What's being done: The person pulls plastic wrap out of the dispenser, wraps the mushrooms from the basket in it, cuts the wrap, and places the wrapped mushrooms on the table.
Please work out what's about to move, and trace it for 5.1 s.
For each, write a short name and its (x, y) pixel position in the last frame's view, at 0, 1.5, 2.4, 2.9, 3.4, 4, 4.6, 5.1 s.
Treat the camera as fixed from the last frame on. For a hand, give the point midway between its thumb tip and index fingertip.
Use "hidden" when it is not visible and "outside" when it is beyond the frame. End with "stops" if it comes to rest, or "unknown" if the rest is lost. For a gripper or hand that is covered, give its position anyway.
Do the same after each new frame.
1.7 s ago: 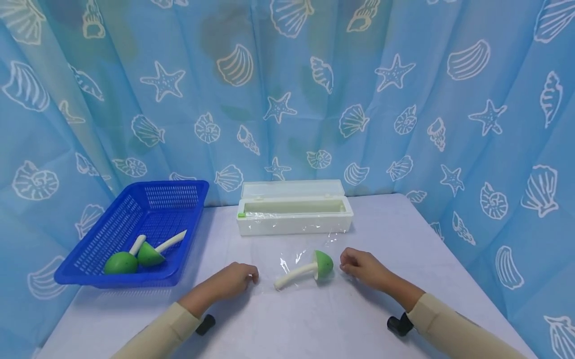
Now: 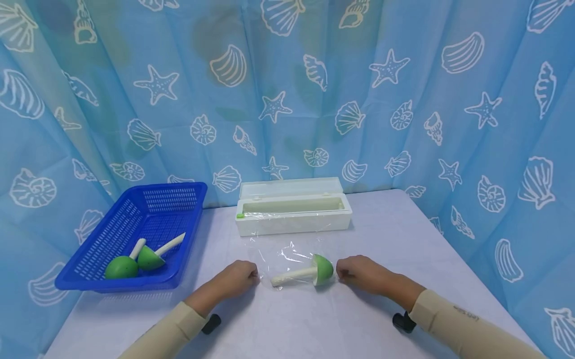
green-capped toy mushroom with white stem: (312, 272) (309, 244) (306, 242) (310, 235) stops
sheet of clear plastic wrap: (296, 261) (296, 243) (294, 243) (297, 234) (297, 236) (298, 234) (296, 235) (293, 236)
left hand: (263, 276) (262, 249) (266, 249) (268, 242) stops
right hand: (341, 276) (337, 245) (329, 246) (334, 236) (335, 241) (336, 233) stops

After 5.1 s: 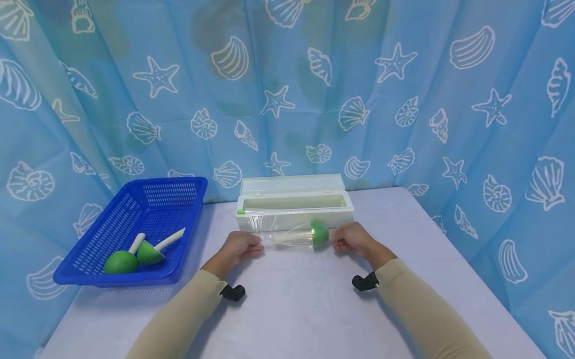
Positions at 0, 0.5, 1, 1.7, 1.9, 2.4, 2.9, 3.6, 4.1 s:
sheet of clear plastic wrap: (295, 234) (296, 234) (295, 233) (295, 236) (295, 237) (328, 239) stops
left hand: (266, 238) (266, 241) (264, 238) (261, 236) (256, 237) (243, 219) (258, 209) (256, 213) (254, 213)
right hand: (335, 234) (335, 236) (335, 236) (336, 235) (342, 231) (314, 195) (264, 203) (250, 212) (247, 213)

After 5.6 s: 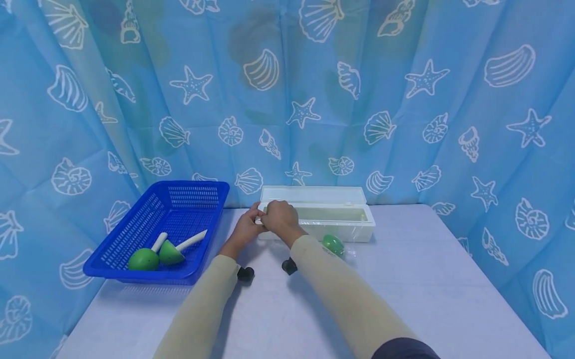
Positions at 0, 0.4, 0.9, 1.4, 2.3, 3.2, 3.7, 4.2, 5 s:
sheet of clear plastic wrap: (348, 252) (348, 252) (348, 252) (348, 252) (348, 252) (348, 252) (312, 248) (311, 245) (315, 250)
left hand: (274, 221) (274, 221) (275, 221) (276, 221) (276, 221) (275, 226) (284, 234) (283, 234) (299, 256)
right hand: (273, 218) (275, 217) (295, 219) (328, 217) (366, 218) (351, 222) (336, 230) (339, 237) (340, 243)

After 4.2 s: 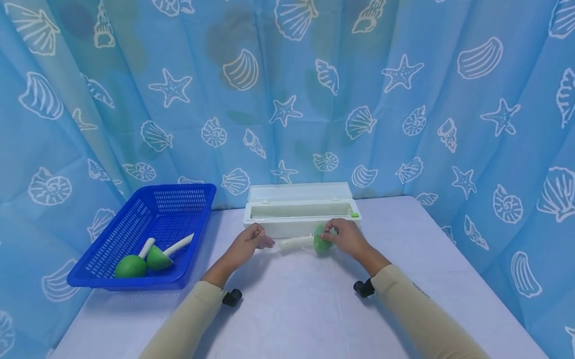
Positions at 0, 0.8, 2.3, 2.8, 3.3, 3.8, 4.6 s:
green-capped toy mushroom with white stem: (313, 240) (314, 243) (324, 235) (327, 231) (329, 233) (328, 235) (315, 240)
sheet of clear plastic wrap: (299, 241) (303, 249) (327, 252) (329, 246) (342, 244) (343, 248) (333, 249)
left hand: (270, 233) (287, 253) (313, 250) (310, 244) (300, 242) (310, 240) (314, 249)
right hand: (326, 232) (327, 238) (331, 210) (334, 207) (338, 208) (334, 210) (316, 216)

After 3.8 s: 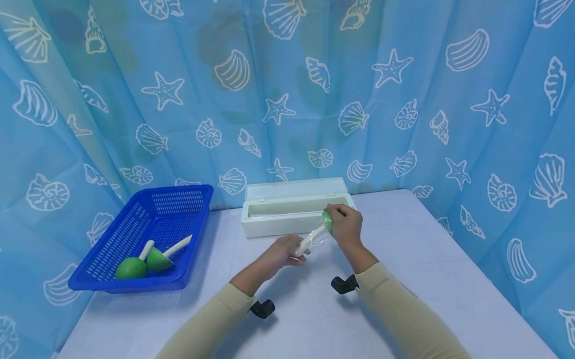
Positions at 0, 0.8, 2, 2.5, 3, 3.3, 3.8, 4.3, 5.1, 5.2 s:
green-capped toy mushroom with white stem: (321, 229) (309, 235) (318, 223) (317, 222) (351, 213) (374, 213) (414, 221) (423, 232) stops
sheet of clear plastic wrap: (316, 235) (307, 238) (318, 226) (318, 224) (352, 216) (376, 216) (417, 223) (424, 234) (426, 235) (430, 237)
left hand: (307, 236) (311, 245) (311, 246) (316, 249) (283, 230) (262, 218) (247, 213) stops
right hand: (329, 206) (311, 212) (335, 209) (326, 217) (358, 209) (381, 209) (420, 213) (427, 227) (430, 224) (431, 220)

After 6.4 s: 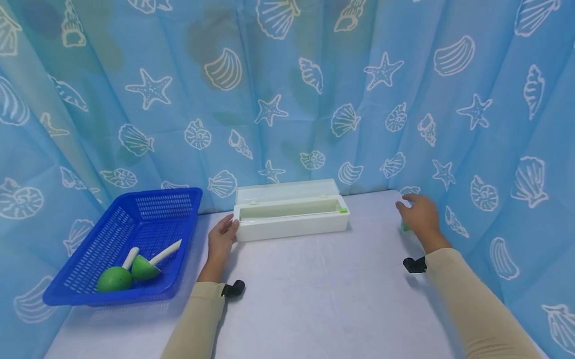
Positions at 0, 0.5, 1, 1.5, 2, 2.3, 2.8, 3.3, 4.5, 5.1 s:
small green slide cutter: (343, 210) (343, 210) (338, 209) hidden hidden hidden hidden (237, 222) (237, 222) hidden
left hand: (242, 216) (242, 216) (242, 216) (242, 216) (242, 216) (240, 217) (240, 216) (240, 221) (233, 244) (249, 217)
right hand: (400, 199) (352, 202) (339, 208) (296, 214) (259, 223) (247, 227) (248, 227) (264, 236) (357, 222) (337, 206)

